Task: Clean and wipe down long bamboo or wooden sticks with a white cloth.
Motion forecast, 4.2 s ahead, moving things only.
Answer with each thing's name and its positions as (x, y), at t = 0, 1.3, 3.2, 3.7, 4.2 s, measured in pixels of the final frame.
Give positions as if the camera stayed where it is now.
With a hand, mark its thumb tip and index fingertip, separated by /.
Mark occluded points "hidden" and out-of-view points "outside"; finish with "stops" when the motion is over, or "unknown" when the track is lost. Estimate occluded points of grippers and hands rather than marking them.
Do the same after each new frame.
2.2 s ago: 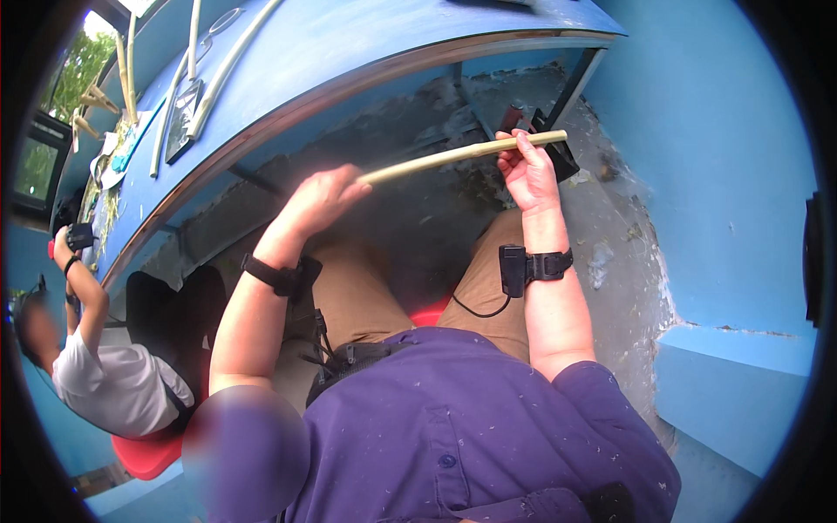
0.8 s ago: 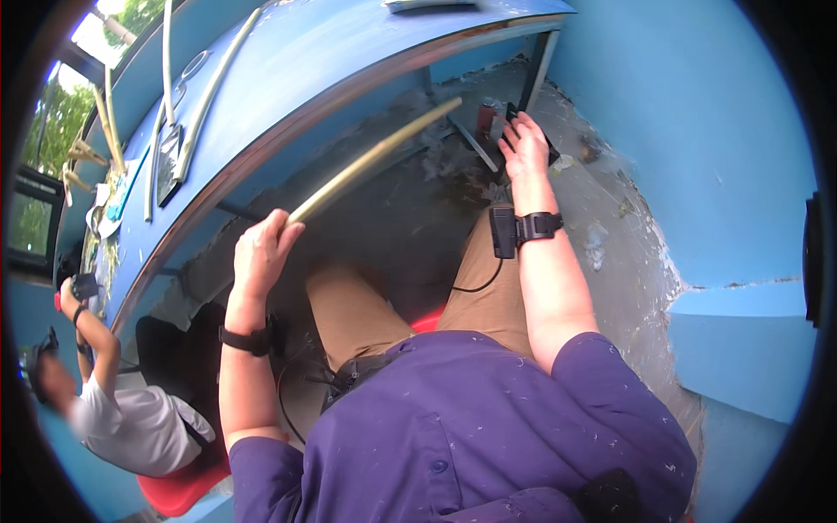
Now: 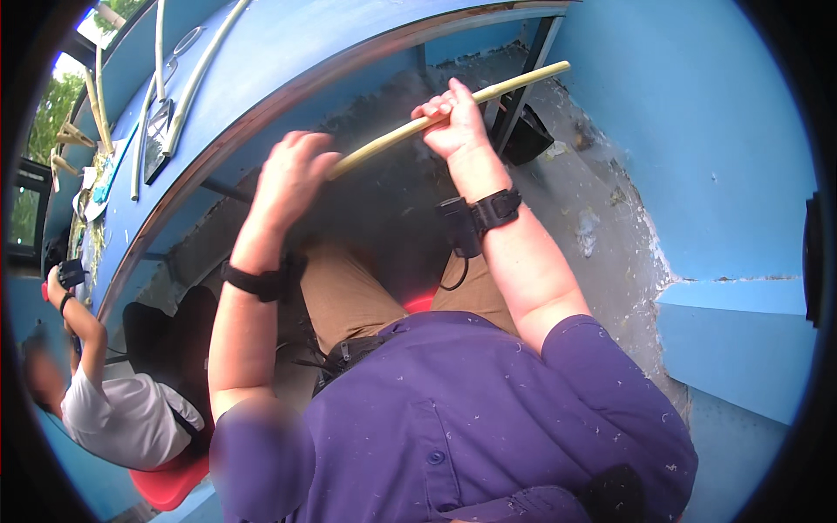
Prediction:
pale bamboo stick: (438, 116) outside (238, 80) (202, 124) (400, 104)
left hand: (332, 160)/(325, 146) (239, 207)/(235, 209) (89, 246)/(88, 248) unknown
right hand: (455, 79)/(460, 105) (141, 95)/(158, 81) (270, 128)/(272, 129) (239, 162)/(244, 165) (383, 68)/(365, 70)

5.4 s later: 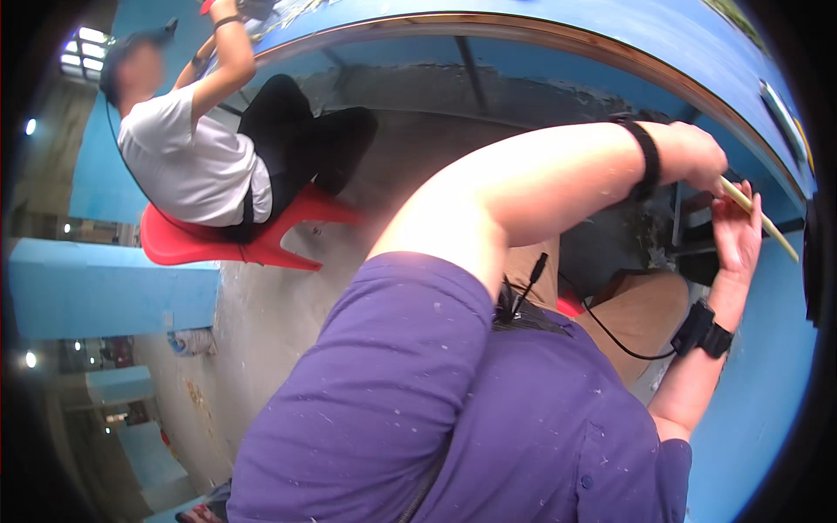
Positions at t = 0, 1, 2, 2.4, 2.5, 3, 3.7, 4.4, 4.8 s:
pale bamboo stick: (734, 194) (751, 215) (718, 182) (709, 149) (711, 146) (722, 201) (687, 189) outside outside
left hand: (717, 201)/(704, 181) (725, 208)/(723, 200) (680, 177)/(664, 164) (656, 146)/(642, 130) (655, 144)/(640, 128) (647, 179)/(641, 162) (597, 149)/(579, 128) outside outside
right hand: (755, 199)/(744, 185) (773, 228)/(764, 214) (723, 189)/(697, 171) (762, 165)/(749, 159) (740, 165)/(728, 166) (714, 163)/(706, 184) (780, 247)/(769, 261) (751, 166)/(749, 153) (713, 72)/(710, 65)

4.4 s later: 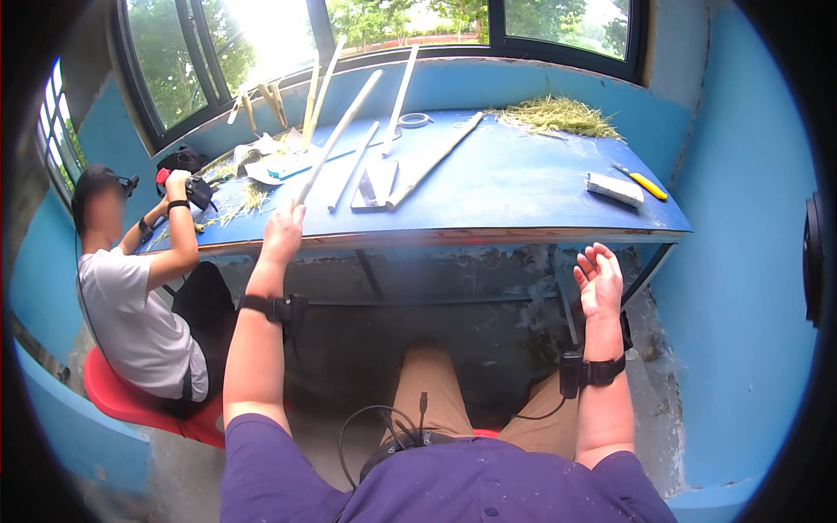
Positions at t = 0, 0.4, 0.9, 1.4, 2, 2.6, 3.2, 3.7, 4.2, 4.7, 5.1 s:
pale bamboo stick: (335, 136) (350, 159) (364, 160) (350, 160) (342, 160) (344, 166) (343, 168) (344, 161) (428, 93) (504, 90) (480, 82)
thin pale bamboo stick: (353, 166) (353, 166) hidden hidden hidden hidden (341, 164) (342, 158) (422, 92) (492, 87) (466, 79)
left hand: (302, 206)/(297, 203) (323, 196)/(317, 189) (351, 195)/(339, 192) (317, 199)/(313, 198) (317, 197)/(301, 195) (310, 218)/(312, 196) (305, 212)/(303, 198) (308, 201)/(303, 198) (430, 182)/(430, 184) (493, 182)/(495, 181) (484, 183)/(487, 187)
right hand: (600, 254)/(596, 246) (552, 204)/(549, 199) (547, 193)/(550, 196) (545, 194)/(549, 196) (548, 196)/(551, 197) (550, 195)/(552, 198) (552, 196)/(554, 198) (551, 196)/(555, 199) (486, 158)/(481, 155) (482, 148)/(478, 146) (472, 145)/(467, 145)

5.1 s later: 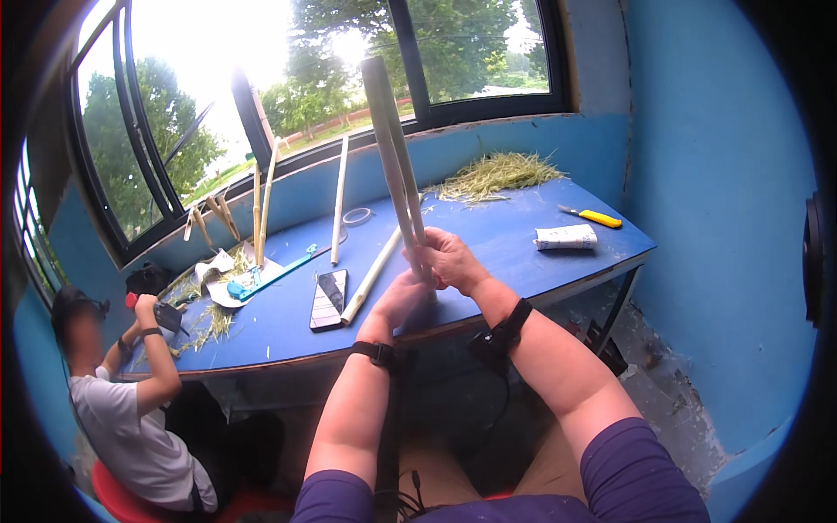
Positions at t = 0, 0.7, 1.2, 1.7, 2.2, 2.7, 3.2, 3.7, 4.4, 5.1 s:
pale bamboo stick: (407, 177) (405, 172) (405, 176) (352, 190) (274, 244) (303, 265) (311, 275) (311, 287) stops
thin pale bamboo stick: (392, 177) (390, 173) (391, 177) (343, 193) (266, 246) (298, 260) (306, 272) (305, 283) stops
thick greenish bamboo stick: (374, 273) (374, 273) (374, 273) (374, 273) (374, 273) (374, 273) (374, 273) (395, 251) (484, 270) (469, 287)
white cloth: (565, 238) (565, 238) (565, 238) (565, 238) (565, 238) (565, 238) (565, 238) (565, 238) (563, 237) (583, 235)
left hand: (433, 277)/(438, 279) (434, 278)/(440, 278) (433, 276)/(442, 288) (383, 264)/(391, 267) (254, 314)/(256, 315) (274, 306)/(272, 301) (300, 313)/(291, 306) (367, 292)/(363, 292) (426, 312)/(430, 293) (419, 317)/(426, 298)
right hand: (411, 246)/(407, 247) (412, 242)/(405, 242) (412, 246)/(406, 246) (462, 242)/(454, 246) (481, 260)/(475, 263) (484, 262)/(477, 264) (483, 262)/(477, 264) (484, 261)/(478, 264) (558, 240)/(549, 217) (586, 234)/(581, 231)

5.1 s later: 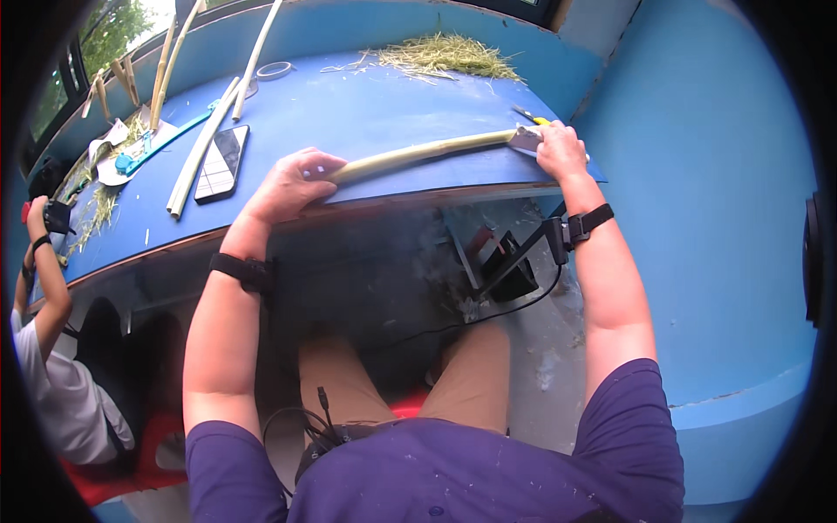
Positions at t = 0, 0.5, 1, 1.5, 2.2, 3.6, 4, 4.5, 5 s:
thick greenish bamboo stick: (421, 152) (415, 160) (407, 161) (451, 164) (427, 168) (413, 174) (407, 165) (391, 159) (358, 166)
white cloth: (539, 143) (470, 148) (446, 153) (429, 155) (425, 154) (377, 166) (427, 147) (525, 148) (443, 150)
left hand: (332, 190)/(343, 167) (348, 174)/(340, 165) (332, 172)/(326, 163) (330, 167)/(325, 165) (335, 167)/(328, 165) (327, 175)/(324, 165) (321, 174)/(316, 165) (330, 171)/(322, 167) (333, 170)/(321, 165)
right hand: (542, 142)/(536, 138) (466, 159)/(455, 140) (432, 166)/(423, 157) (417, 177)/(419, 176) (413, 171)/(411, 164) (366, 182)/(358, 171) (427, 168)/(417, 155) (521, 151)/(507, 138) (438, 164)/(420, 143)

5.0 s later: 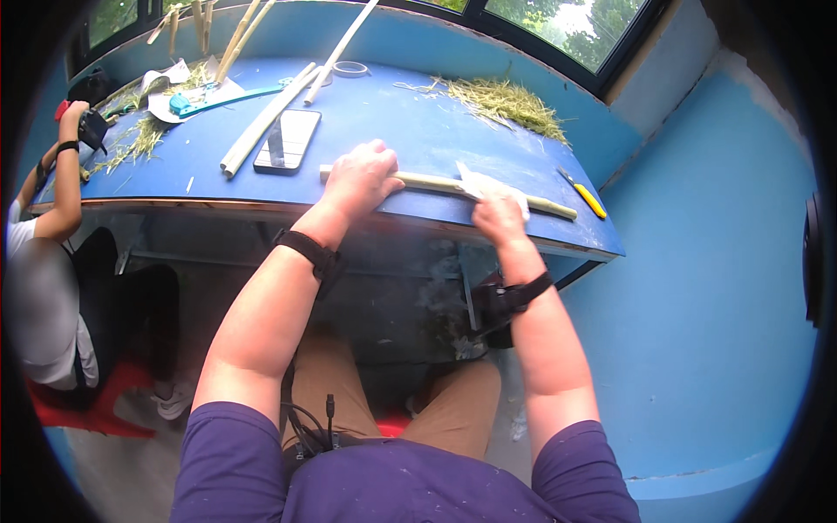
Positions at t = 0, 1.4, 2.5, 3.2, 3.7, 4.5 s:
white cloth: (494, 191) (517, 198) (567, 212) (434, 189) (568, 218) (424, 188)
left hand: (394, 181)/(384, 172) (393, 183)/(382, 171) (387, 174)/(378, 164) (382, 175)/(380, 168) stops
right hand: (484, 202)/(472, 179) (505, 207)/(500, 190) (561, 215)/(550, 196) (427, 204)/(423, 187) (561, 220)/(552, 202) (407, 199)/(399, 178)

